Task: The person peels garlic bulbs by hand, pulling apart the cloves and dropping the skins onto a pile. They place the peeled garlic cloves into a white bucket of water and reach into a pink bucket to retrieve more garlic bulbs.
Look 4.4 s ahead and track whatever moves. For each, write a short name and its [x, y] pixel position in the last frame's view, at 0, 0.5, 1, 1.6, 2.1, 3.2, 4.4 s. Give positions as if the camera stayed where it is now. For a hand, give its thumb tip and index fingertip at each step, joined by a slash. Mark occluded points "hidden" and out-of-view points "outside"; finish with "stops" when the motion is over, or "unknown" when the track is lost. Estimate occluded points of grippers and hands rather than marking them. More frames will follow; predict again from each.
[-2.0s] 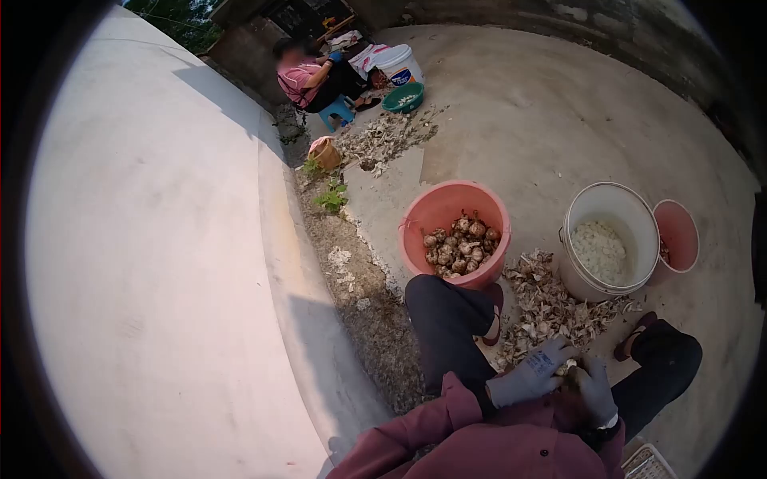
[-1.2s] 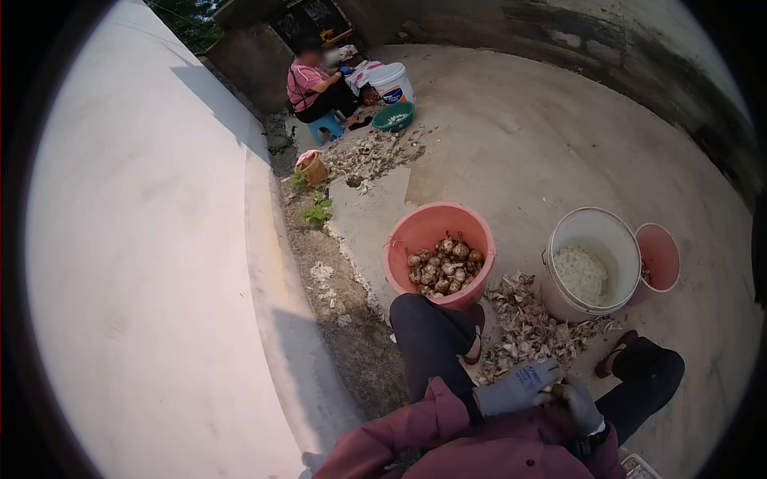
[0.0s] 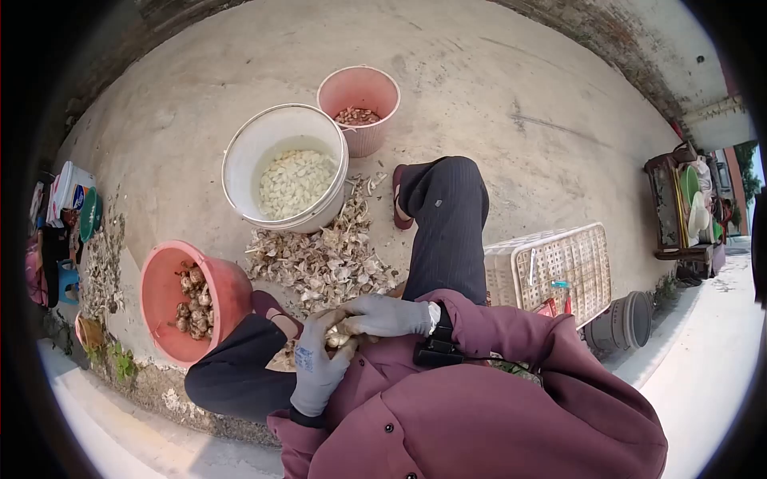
right hand: [348, 328]/[344, 329] [350, 333]/[348, 334] [348, 334]/[336, 336] [352, 347]/[344, 349] [355, 341]/[346, 345] [352, 329]/[337, 336] [351, 326]/[344, 328]

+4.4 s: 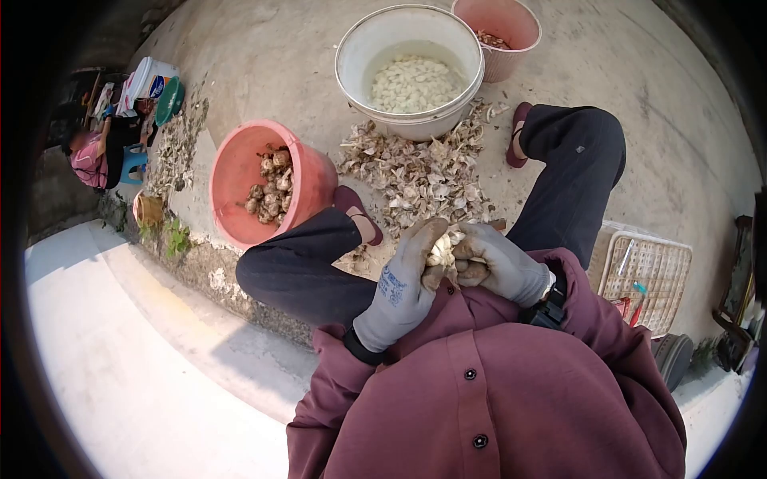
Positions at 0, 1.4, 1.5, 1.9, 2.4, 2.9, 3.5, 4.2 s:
garlic bulb: [442, 251] [421, 225] [429, 223] [448, 217] hidden hidden hidden [439, 242]
left hand: [445, 267]/[439, 221] [431, 239]/[416, 206] [434, 235]/[425, 207] [456, 233]/[441, 203] [464, 250]/[448, 223] [475, 247]/[452, 210] [472, 262]/[468, 223] [459, 262]/[446, 218]
right hand: [458, 245]/[449, 246] [459, 230]/[447, 240] [461, 223]/[452, 224] [487, 214]/[474, 207] [463, 221]/[462, 210] [455, 211]/[450, 206] [472, 240]/[466, 248] [456, 243]/[446, 239]

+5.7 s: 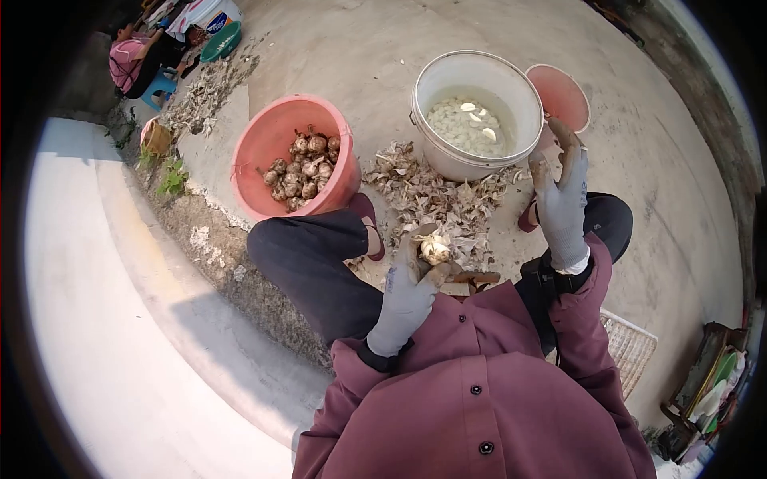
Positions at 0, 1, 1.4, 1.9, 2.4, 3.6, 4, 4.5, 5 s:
garlic bulb: [435, 249] [468, 265] [455, 256] [465, 259] [457, 254] [480, 283] [467, 271] [458, 264] [444, 257]
handful of peeled garlic cloves: hidden hidden hidden [499, 264] hidden hidden hidden [482, 278] [491, 259]
left hand: [442, 268]/[431, 227] [475, 283]/[462, 246] [467, 272]/[451, 229] [459, 276]/[467, 235] [467, 271]/[460, 238] [466, 297]/[479, 264] [463, 287]/[472, 252] [458, 279]/[457, 244] [455, 272]/[438, 239]
right hand: [536, 157]/[547, 133] [480, 257]/[475, 259] [506, 246]/[494, 242] [480, 271]/[479, 254] [482, 279]/[479, 267] [485, 276]/[473, 291] [479, 273]/[472, 281] [479, 264]/[482, 274] [479, 256]/[471, 259]

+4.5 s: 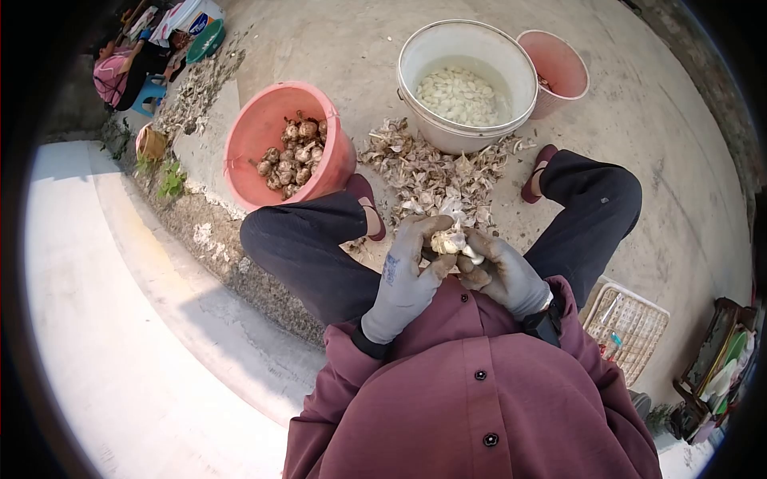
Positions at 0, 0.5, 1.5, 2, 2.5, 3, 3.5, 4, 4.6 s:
garlic bulb: [448, 242] [434, 235] [439, 236] [432, 225] [427, 223] [434, 221] [418, 221] stops
handful of peeled garlic cloves: [476, 256] [483, 236] [481, 242] [473, 233] [466, 238] [461, 243] [463, 234] [442, 232] [452, 237]
left hand: [448, 258]/[445, 221] [447, 251]/[427, 217] [446, 252]/[436, 218] [441, 244]/[429, 208] [445, 237]/[424, 207] [445, 240]/[423, 207] [432, 235]/[414, 204] [423, 232]/[405, 205] [423, 235]/[403, 198]
right hand: [472, 241]/[476, 252] [469, 233]/[463, 236] [458, 239]/[455, 247] [451, 236]/[452, 226] [456, 251]/[449, 224] [456, 253]/[450, 225] [450, 236]/[443, 216] [447, 234]/[434, 231] [443, 241]/[432, 230]

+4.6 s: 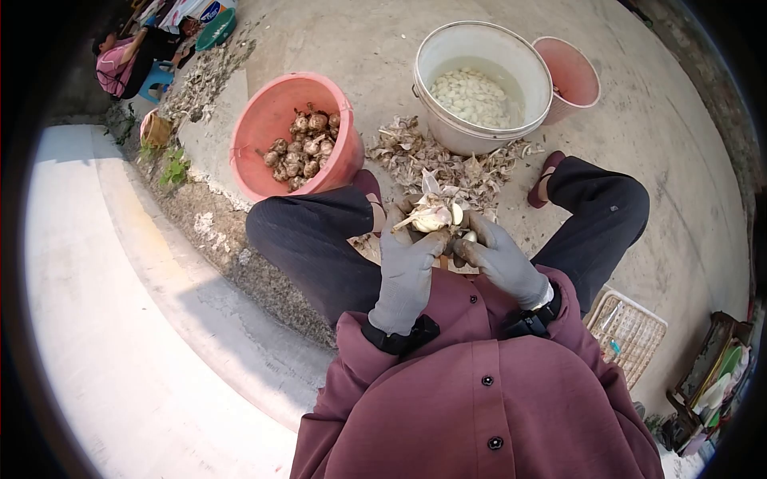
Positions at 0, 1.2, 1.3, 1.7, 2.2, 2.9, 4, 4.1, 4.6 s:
garlic bulb: [430, 216] [421, 219] [414, 218] [387, 208] [433, 216] [465, 243] stops
left hand: [441, 233]/[422, 194] [431, 245]/[414, 198] [425, 246]/[412, 204] [403, 228]/[386, 191] [443, 233]/[428, 206] [473, 260]/[461, 234] [469, 256]/[458, 238] stops
right hand: [460, 241]/[448, 229] [460, 224]/[443, 228] [455, 234]/[441, 232] [466, 233]/[458, 234] [498, 175]/[503, 145] [478, 222]/[468, 224] [482, 232]/[470, 227] [476, 237]/[468, 222] [482, 235]/[472, 227]

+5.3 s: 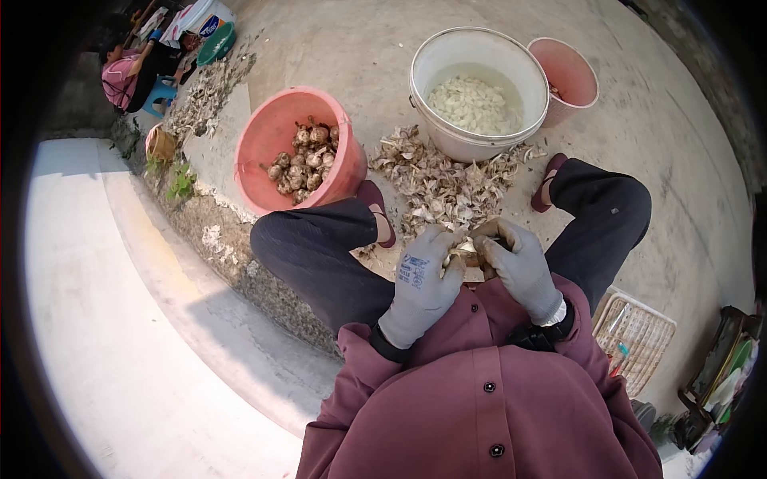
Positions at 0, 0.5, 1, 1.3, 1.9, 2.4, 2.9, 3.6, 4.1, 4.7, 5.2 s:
garlic bulb: [460, 249] [453, 253] [457, 250] [436, 253] [473, 267] [463, 258] [446, 250] [425, 249] [437, 243] [461, 250] [462, 245]
left hand: [457, 259]/[457, 240] [457, 255]/[451, 249] [462, 254]/[453, 252] [449, 256]/[444, 253] [486, 278]/[481, 253] [475, 267]/[469, 249] [456, 250]/[447, 242] [444, 245]/[438, 238] [443, 254]/[427, 220] [464, 267]/[457, 241] [473, 260]/[460, 234]
right hand: [481, 244]/[474, 244] [473, 239]/[464, 242] [478, 254]/[471, 246] [477, 252]/[466, 234] [492, 231]/[463, 229] [479, 234]/[460, 222] [483, 235]/[455, 228] [477, 254]/[463, 243] [495, 240]/[474, 227] [467, 242]/[467, 244] [484, 232]/[477, 241]

